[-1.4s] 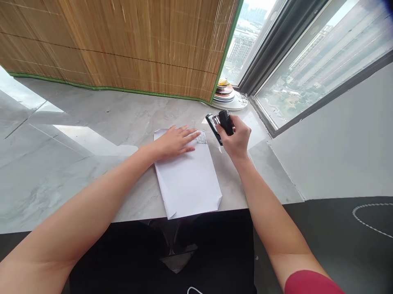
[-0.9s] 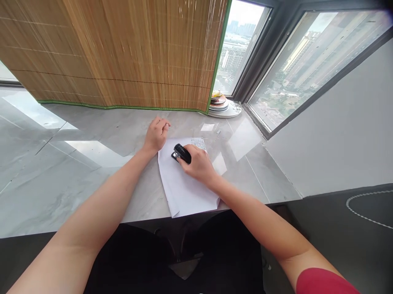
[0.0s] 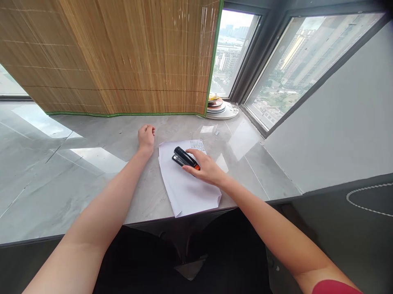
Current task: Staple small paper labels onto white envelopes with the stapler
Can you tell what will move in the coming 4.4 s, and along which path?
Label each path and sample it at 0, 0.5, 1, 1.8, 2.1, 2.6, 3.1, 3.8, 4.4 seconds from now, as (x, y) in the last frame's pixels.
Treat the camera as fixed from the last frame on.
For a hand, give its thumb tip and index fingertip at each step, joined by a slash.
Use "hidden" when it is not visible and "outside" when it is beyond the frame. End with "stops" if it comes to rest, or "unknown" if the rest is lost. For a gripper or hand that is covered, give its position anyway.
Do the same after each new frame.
black stapler with orange button: (186, 159) (219, 158) (155, 164) (155, 164) (155, 164) (155, 164) (154, 161) (194, 152) (194, 152)
white paper sheets with stapled corner: (189, 180) (222, 177) (227, 175) (164, 181) (160, 183) (161, 181) (163, 181) (199, 167) (195, 171)
left hand: (153, 127)/(153, 131) (153, 128)/(154, 131) (152, 127)/(153, 131) (124, 119)/(121, 128) (124, 120)/(121, 129) (125, 123)/(122, 129) (124, 122)/(121, 129) (181, 149)/(183, 149) (176, 147)/(180, 147)
right hand: (186, 164)/(185, 153) (218, 166)/(217, 156) (239, 142)/(240, 149) (158, 145)/(163, 135) (153, 144)/(152, 135) (204, 138)/(204, 144) (156, 168)/(159, 165) (196, 157)/(197, 154) (206, 144)/(200, 146)

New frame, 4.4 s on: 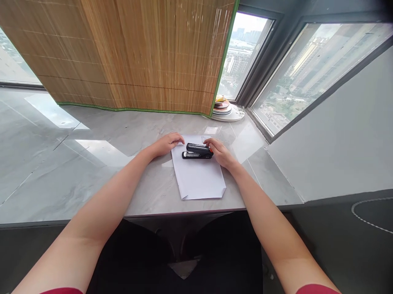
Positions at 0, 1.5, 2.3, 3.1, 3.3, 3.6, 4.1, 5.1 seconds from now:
strip of metal staples: hidden hidden (189, 139) (227, 133) (221, 135) stops
strip of metal staples: hidden hidden hidden hidden hidden hidden (176, 129) (182, 145)
left hand: (180, 145)/(184, 145) (181, 138)/(184, 133) (193, 138)/(192, 135) (164, 134)/(166, 129) (162, 135)/(167, 134) (168, 132)/(171, 131) (182, 127)/(181, 126) (190, 150)/(192, 138)
right hand: (210, 144)/(204, 146) (202, 153)/(203, 146) (201, 149)/(189, 145) (224, 137)/(224, 134) (220, 141)/(217, 141) (211, 140)/(208, 142) (200, 151)/(201, 144) (200, 150)/(200, 144)

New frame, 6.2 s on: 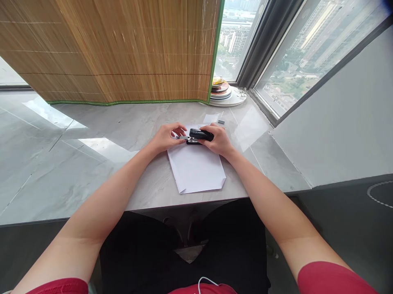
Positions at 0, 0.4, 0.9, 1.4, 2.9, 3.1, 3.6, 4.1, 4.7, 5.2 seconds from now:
black stapler with orange button: (200, 136) (200, 136) (202, 136) (202, 135) (198, 148) (196, 149) (226, 121) (222, 130) (214, 133) (208, 134)
white paper sheets with stapled corner: (196, 162) (196, 162) (196, 162) (196, 162) (196, 162) (196, 162) (196, 162) (191, 162) (182, 169) (182, 169)
left hand: (188, 141)/(186, 132) (186, 142)/(184, 135) (183, 140)/(182, 133) (186, 139)/(185, 137) (193, 153)/(189, 145) (191, 154)/(188, 140) (175, 134)/(179, 135) (171, 133)/(177, 132) (196, 159)/(206, 148) (197, 161)/(207, 147)
right hand: (199, 140)/(198, 133) (199, 141)/(198, 133) (201, 139)/(200, 131) (200, 140)/(199, 132) (193, 151)/(192, 144) (193, 151)/(191, 144) (222, 123)/(226, 118) (214, 134)/(217, 126) (205, 135)/(202, 128) (201, 134)/(196, 129)

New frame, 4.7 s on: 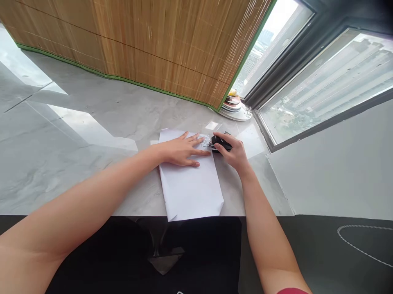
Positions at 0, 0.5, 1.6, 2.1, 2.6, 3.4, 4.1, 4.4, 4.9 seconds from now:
black stapler with orange button: (221, 143) (214, 143) (211, 143) (211, 142) (221, 139) (178, 145) (183, 149) (179, 147) (223, 156)
white paper sheets with stapled corner: (190, 175) (190, 175) (190, 175) (190, 175) (190, 175) (190, 175) (190, 175) (184, 175) (225, 177)
left hand: (200, 166)/(210, 156) (201, 169)/(211, 155) (200, 169)/(211, 156) (199, 169)/(209, 157) (197, 167)/(207, 149) (157, 92)/(160, 103) (152, 92)/(153, 102) stops
right hand: (215, 143)/(212, 135) (211, 141)/(205, 134) (209, 143)/(202, 135) (211, 141)/(203, 135) (220, 140)/(221, 131) (177, 150)/(177, 144) (219, 135)/(212, 147) (182, 157)/(178, 144) (245, 149)/(239, 152)

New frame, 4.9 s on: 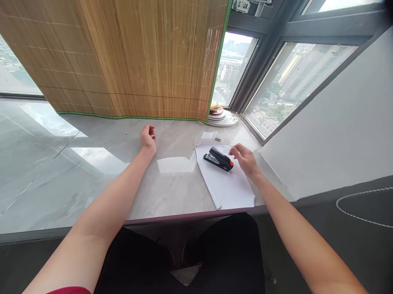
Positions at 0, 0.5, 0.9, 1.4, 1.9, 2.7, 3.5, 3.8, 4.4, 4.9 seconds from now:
black stapler with orange button: (219, 159) (219, 159) (219, 159) (219, 159) (219, 159) (189, 159) (199, 158) (198, 158) (197, 158) (200, 148)
white paper sheets with stapled corner: (224, 177) (224, 177) (206, 180) (162, 190) (164, 188) (197, 180) (199, 176) stops
left hand: (149, 122)/(152, 129) (147, 122)/(151, 128) (138, 118)/(141, 127) (114, 117)/(118, 130) (114, 113)/(119, 130) (159, 122)/(155, 135) (182, 149)/(183, 152) (178, 148)/(182, 151) (178, 147)/(182, 150) (181, 136)/(190, 145)
right hand: (233, 149)/(230, 153) (232, 144)/(230, 145) (195, 147)/(196, 139) (154, 150)/(152, 141) (207, 141)/(208, 149) (189, 165)/(194, 163) (204, 152)/(199, 151) (210, 152)/(207, 153) (198, 163)/(196, 156) (206, 149)/(198, 150)

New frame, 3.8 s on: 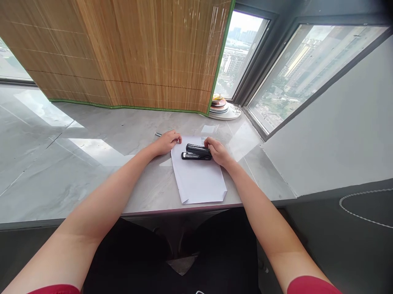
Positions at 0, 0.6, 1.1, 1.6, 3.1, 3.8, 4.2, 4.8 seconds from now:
black stapler with orange button: (197, 152) (196, 152) (200, 142) (203, 142) (197, 153) (198, 152) (198, 152) (203, 146)
strip of metal staples: (158, 134) (158, 134) (158, 134) (158, 134) (158, 134) (154, 132) (159, 132) (179, 134)
strip of metal staples: hidden hidden hidden (183, 141) (191, 138) (224, 131) (226, 138) (226, 138)
left hand: (176, 142)/(180, 145) (177, 141)/(180, 144) (180, 129)/(189, 138) (183, 136)/(187, 137) (195, 139)/(190, 140) (164, 133)/(165, 131) (169, 134)/(166, 137) (188, 134)/(187, 133)
right hand: (210, 147)/(207, 148) (196, 158)/(195, 150) (205, 143)/(197, 144) (203, 147)/(195, 147) (199, 150)/(190, 142) (227, 139)/(224, 133) (228, 139)/(226, 135) (200, 149)/(199, 141)

